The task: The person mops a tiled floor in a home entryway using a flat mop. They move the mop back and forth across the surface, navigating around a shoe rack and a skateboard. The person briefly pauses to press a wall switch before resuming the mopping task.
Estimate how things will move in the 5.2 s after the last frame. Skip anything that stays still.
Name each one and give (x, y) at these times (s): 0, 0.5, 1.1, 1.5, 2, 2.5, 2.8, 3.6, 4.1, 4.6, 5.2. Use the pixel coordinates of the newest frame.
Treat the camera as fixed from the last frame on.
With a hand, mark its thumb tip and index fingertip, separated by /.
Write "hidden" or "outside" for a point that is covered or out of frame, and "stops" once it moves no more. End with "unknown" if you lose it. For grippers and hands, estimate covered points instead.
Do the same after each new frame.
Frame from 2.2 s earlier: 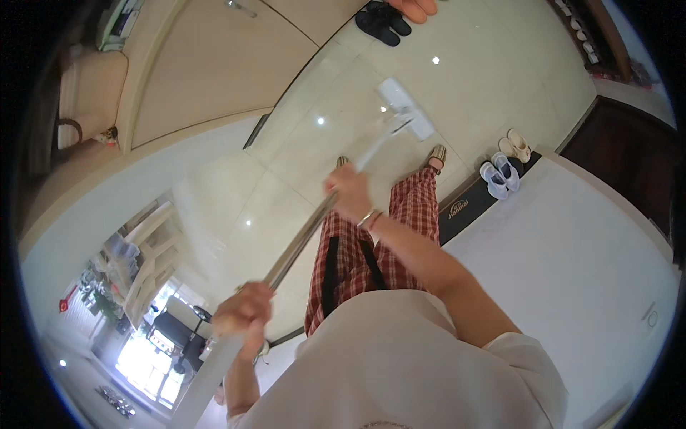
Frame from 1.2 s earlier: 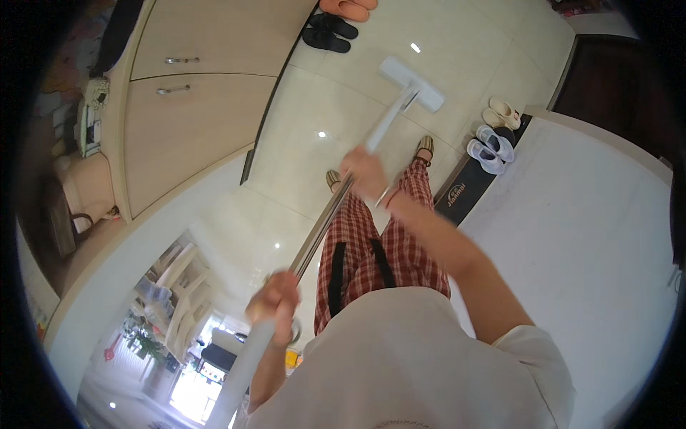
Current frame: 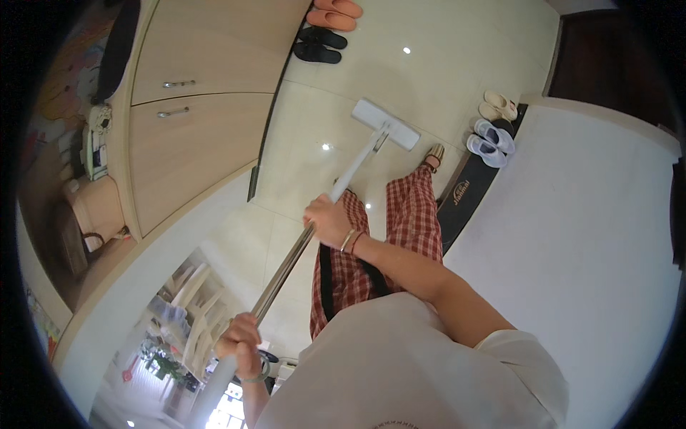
white flat mop with metal pole: (305, 237) (421, 121) (310, 242) (392, 154) (332, 238) (386, 177) (430, 86) (343, 211) (409, 172) (396, 244) (427, 274)
left hand: (244, 345)/(246, 351) (406, 199)/(400, 213) (263, 358)/(262, 364) (354, 252)/(344, 262) (289, 336)/(287, 350) (369, 302)/(354, 312) (423, 143)/(424, 150) (298, 346)/(296, 345) (379, 284)/(361, 297) (362, 340)/(351, 349) (401, 359)/(390, 367)
right hand: (312, 223)/(311, 226) (416, 106)/(419, 107) (312, 225)/(312, 229) (390, 140)/(390, 142) (335, 219)/(334, 220) (381, 165)/(382, 166) (425, 75)/(426, 73) (343, 201)/(343, 200) (390, 161)/(392, 163) (387, 221)/(390, 222) (411, 248)/(415, 251)

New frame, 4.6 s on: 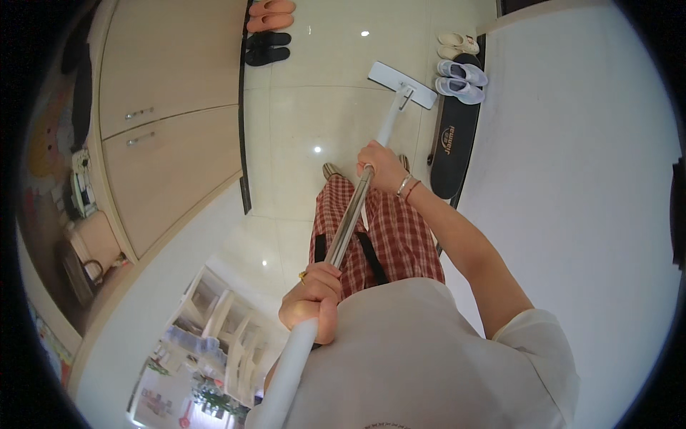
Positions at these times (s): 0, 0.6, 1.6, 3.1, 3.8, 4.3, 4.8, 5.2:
white flat mop with metal pole: (363, 181) (414, 208) (281, 235) (246, 288) (282, 221) (259, 313) (254, 276) (273, 206)
left hand: (335, 293)/(325, 308) (399, 313)/(387, 326) (287, 368)/(265, 372) (226, 368)/(238, 377) (263, 316)/(257, 327) (252, 388)/(254, 395) (243, 371)/(243, 372) (258, 289)/(257, 299)
right hand: (361, 173)/(364, 172) (398, 195)/(403, 196) (277, 213)/(289, 214) (271, 270)/(274, 267) (312, 190)/(311, 188) (277, 295)/(276, 295) (284, 253)/(283, 249) (298, 173)/(297, 173)

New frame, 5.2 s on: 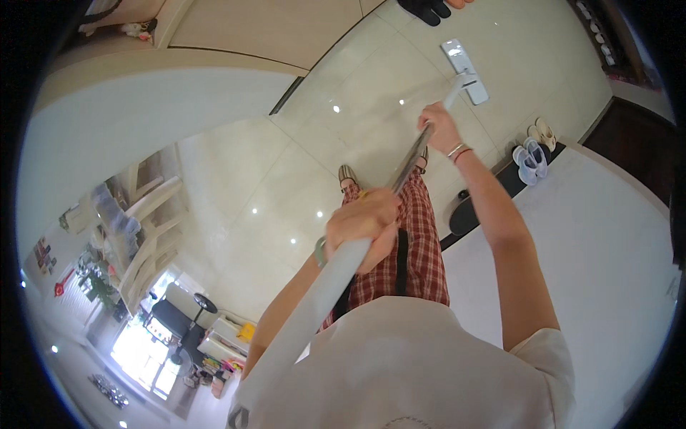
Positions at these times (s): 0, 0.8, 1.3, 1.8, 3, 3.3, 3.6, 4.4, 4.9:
white flat mop with metal pole: (422, 139) (363, 176) (378, 135) (268, 236) (297, 247) (329, 241) (465, 178) (336, 254) (347, 263)
left hand: (388, 223)/(380, 236) (314, 312)/(292, 310) (324, 226)/(319, 239) (214, 354)/(216, 355) (240, 348)/(233, 354) (271, 370)/(263, 364) (445, 260)/(430, 273) (275, 340)/(264, 349) (311, 386)/(291, 379)
right hand: (421, 127)/(423, 126) (367, 170)/(365, 167) (385, 126)/(381, 126) (283, 224)/(283, 221) (300, 228)/(299, 227) (332, 225)/(331, 223) (451, 162)/(449, 162) (330, 225)/(332, 226) (342, 236)/(342, 235)

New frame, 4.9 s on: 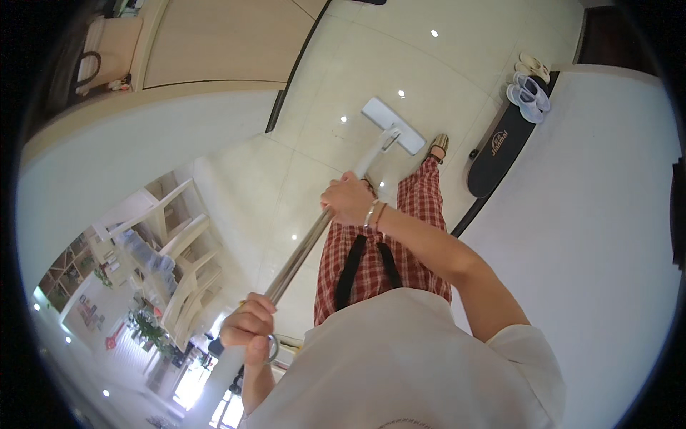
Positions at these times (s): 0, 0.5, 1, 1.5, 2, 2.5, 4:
white flat mop with metal pole: (322, 223) (464, 78) (325, 214) (369, 195) (503, 116) (551, 30) hidden
left hand: (265, 342)/(256, 340) (458, 134)/(448, 146) (266, 309)/(270, 328) (331, 371)/(295, 356) (533, 199)/(525, 210) (597, 41)/(594, 36) unknown
right hand: (332, 209)/(332, 209) (458, 79)/(459, 78) (333, 201)/(331, 198) (354, 153)/(366, 165) (462, 99)/(469, 102) (509, 29)/(513, 32) outside

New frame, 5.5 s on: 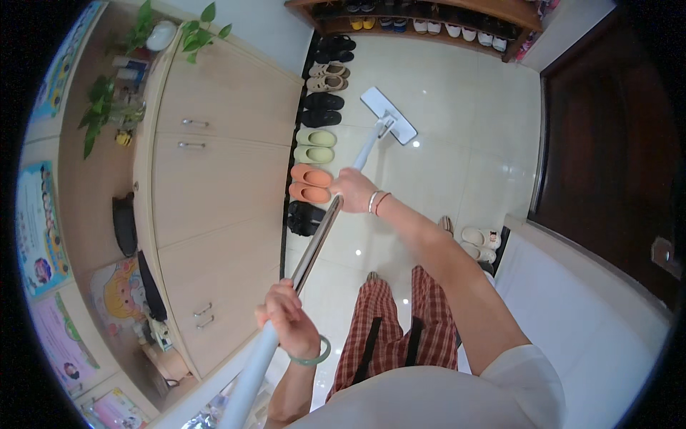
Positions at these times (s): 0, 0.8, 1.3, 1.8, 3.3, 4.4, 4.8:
white flat mop with metal pole: (333, 209) (302, 339) (429, 182) (420, 27) (271, 363) (432, 279) (302, 352)
left hand: (272, 305)/(284, 320) (280, 382)/(272, 384) (402, 234)/(370, 248) (408, 62)/(388, 75) (225, 407)/(237, 415) (384, 327)/(374, 341) (252, 398)/(257, 408)
right hand: (338, 202)/(339, 200) (348, 281)/(350, 281) (427, 153)/(431, 157) (432, 69)/(434, 68) (299, 347)/(303, 343) (434, 243)/(438, 244) (321, 325)/(322, 325)

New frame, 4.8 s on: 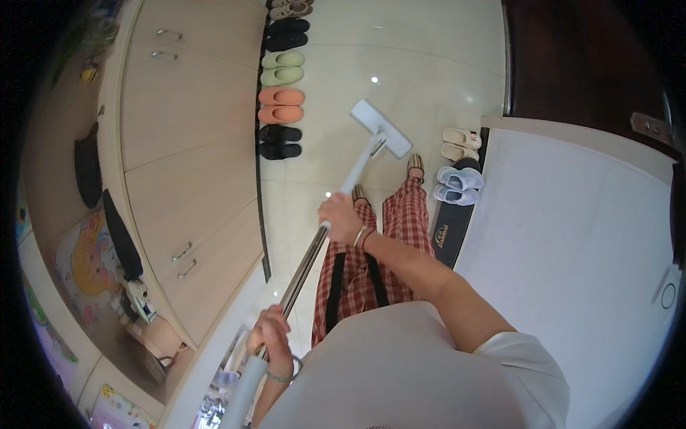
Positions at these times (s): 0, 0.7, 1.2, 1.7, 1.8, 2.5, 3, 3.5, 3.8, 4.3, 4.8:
white flat mop with metal pole: (320, 234) (350, 208) (332, 256) (298, 357) (299, 361) (351, 274) (352, 328) (363, 342) (420, 378) stops
left hand: (268, 322)/(277, 339) (316, 299)/(324, 307) (304, 331)/(313, 339) (278, 408)/(289, 414) (279, 412)/(291, 417) (324, 339)/(331, 345) (333, 386)/(333, 392) (344, 390)/(363, 392) (446, 392)/(466, 388) (588, 380)/(615, 390) (636, 341)/(663, 301)
right hand: (325, 225)/(326, 223) (359, 194)/(357, 193) (344, 228)/(341, 227) (308, 335)/(306, 336) (310, 341)/(309, 341) (361, 238)/(359, 236) (354, 294)/(354, 295) (383, 298)/(373, 290) (456, 310)/(447, 308) (637, 333)/(626, 319) (657, 301)/(646, 284)

